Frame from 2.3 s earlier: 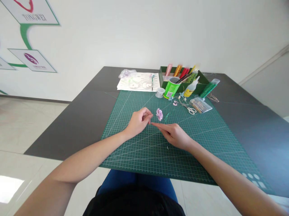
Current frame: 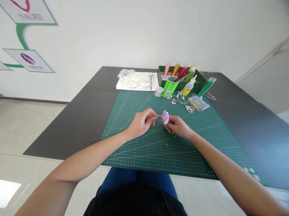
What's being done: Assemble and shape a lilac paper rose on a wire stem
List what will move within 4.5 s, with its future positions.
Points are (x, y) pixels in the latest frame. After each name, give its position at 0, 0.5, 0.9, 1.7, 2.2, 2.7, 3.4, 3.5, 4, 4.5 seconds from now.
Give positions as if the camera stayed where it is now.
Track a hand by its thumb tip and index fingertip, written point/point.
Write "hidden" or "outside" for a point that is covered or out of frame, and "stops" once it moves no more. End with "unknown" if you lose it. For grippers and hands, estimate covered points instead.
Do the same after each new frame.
lilac paper rose on a wire stem: (165, 117) (161, 113) (160, 114) (159, 114) (162, 119) (166, 127) (169, 128) (169, 126) (166, 120) (165, 116)
thin green thread: (164, 117) (166, 117) (168, 116) (168, 118) (169, 117) (168, 117) (167, 118) (166, 118) (174, 136) (174, 135)
left hand: (157, 117)/(156, 120) (154, 114)/(153, 117) (152, 115)/(151, 118) (152, 115)/(151, 118) (154, 119)/(153, 122) (156, 125)/(158, 128) (161, 125)/(160, 128) (161, 124)/(160, 126) (159, 118)/(157, 122) (159, 117)/(157, 119)
right hand: (161, 123)/(158, 126) (158, 127)/(150, 123) (159, 129)/(150, 128) (165, 136)/(155, 138) (173, 125)/(164, 125) (177, 116)/(168, 111) (168, 116)/(160, 112) (167, 117)/(159, 113) (164, 123)/(159, 124) (164, 123)/(161, 126)

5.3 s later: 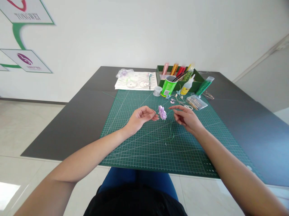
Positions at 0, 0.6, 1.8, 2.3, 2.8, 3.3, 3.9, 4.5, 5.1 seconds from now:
lilac paper rose on a wire stem: (162, 113) (161, 112) (160, 111) (165, 115) (163, 113) (158, 112) (162, 121) (167, 132) (170, 129)
thin green thread: (172, 127) (175, 121) hidden hidden hidden (166, 117) stops
left hand: (156, 114)/(154, 115) (155, 113)/(154, 114) (156, 113)/(152, 116) (159, 117)/(154, 121) (158, 115)/(153, 118) (152, 114)/(150, 116) (156, 120)/(153, 123) (160, 128)/(158, 131) (163, 128)/(160, 129)
right hand: (171, 111)/(170, 109) (178, 108)/(185, 93) (159, 121)/(150, 117) (161, 120)/(160, 129) (159, 124)/(149, 122) (157, 127)/(147, 124) (171, 118)/(161, 117) (174, 114)/(165, 113) (170, 113)/(162, 110)

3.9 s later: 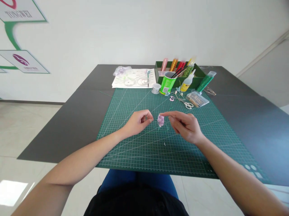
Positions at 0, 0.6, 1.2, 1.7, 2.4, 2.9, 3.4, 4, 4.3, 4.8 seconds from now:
lilac paper rose on a wire stem: (160, 121) (165, 132) (168, 129) (164, 115) (157, 112) (164, 125) (164, 123) (156, 107) (154, 105) (153, 104)
thin green thread: (163, 117) (163, 118) (164, 117) (164, 117) (164, 116) (168, 124) (166, 122) (164, 119) (165, 118) (168, 120)
left hand: (154, 120)/(151, 123) (158, 128)/(156, 130) (161, 127)/(158, 129) (155, 116)/(153, 119) (148, 114)/(147, 117) (154, 123)/(154, 126) (156, 121)/(155, 124) (151, 112)/(148, 113) (150, 109)/(147, 110) (149, 109)/(147, 110)
right hand: (169, 117)/(159, 116) (173, 113)/(163, 112) (169, 112)/(161, 109) (160, 121)/(155, 123) (160, 130)/(148, 131) (170, 118)/(157, 115) (162, 120)/(153, 117) (166, 113)/(160, 111) (175, 107)/(170, 105) (173, 111)/(170, 99)

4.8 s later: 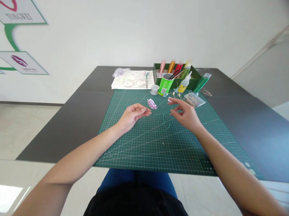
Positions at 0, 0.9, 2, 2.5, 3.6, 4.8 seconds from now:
lilac paper rose on a wire stem: (152, 104) (156, 111) (158, 112) (156, 115) (163, 119) (161, 121)
thin green thread: (166, 120) hidden hidden hidden hidden (165, 129)
left hand: (148, 109)/(145, 110) (148, 114)/(147, 116) (153, 116)/(149, 119) (148, 116)/(147, 120) (153, 118)/(152, 121) (153, 118)/(151, 122)
right hand: (170, 112)/(167, 99) (156, 124)/(146, 121) (160, 122)/(150, 118) (157, 127)/(147, 124) (159, 122)/(152, 122) (163, 119)/(153, 114)

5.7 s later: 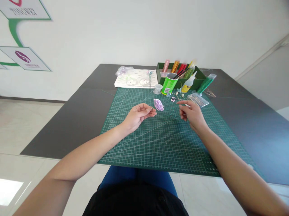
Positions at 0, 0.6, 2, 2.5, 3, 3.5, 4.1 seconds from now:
lilac paper rose on a wire stem: (158, 105) (160, 107) (167, 124) (164, 113) (161, 114) (167, 122) (163, 112)
left hand: (152, 109)/(150, 110) (154, 110)/(153, 112) (157, 121)/(157, 125) (156, 114)/(154, 116) (152, 116)/(152, 119) (158, 120)/(157, 124) (157, 113)/(155, 115)
right hand: (177, 107)/(178, 103) (156, 121)/(155, 112) (171, 112)/(162, 108) (160, 122)/(152, 120) (166, 128)/(154, 128) (171, 114)/(160, 109) (163, 120)/(156, 119)

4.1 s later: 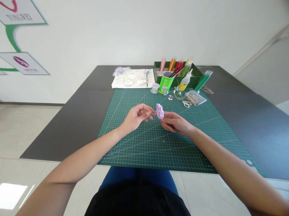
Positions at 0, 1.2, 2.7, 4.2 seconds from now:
lilac paper rose on a wire stem: (159, 111) (169, 142) outside hidden
left hand: (153, 112)/(151, 114) (162, 153)/(152, 140) outside unknown
right hand: (159, 119)/(153, 118) (174, 128)/(168, 115) (198, 122)/(196, 126) (253, 125)/(214, 129)

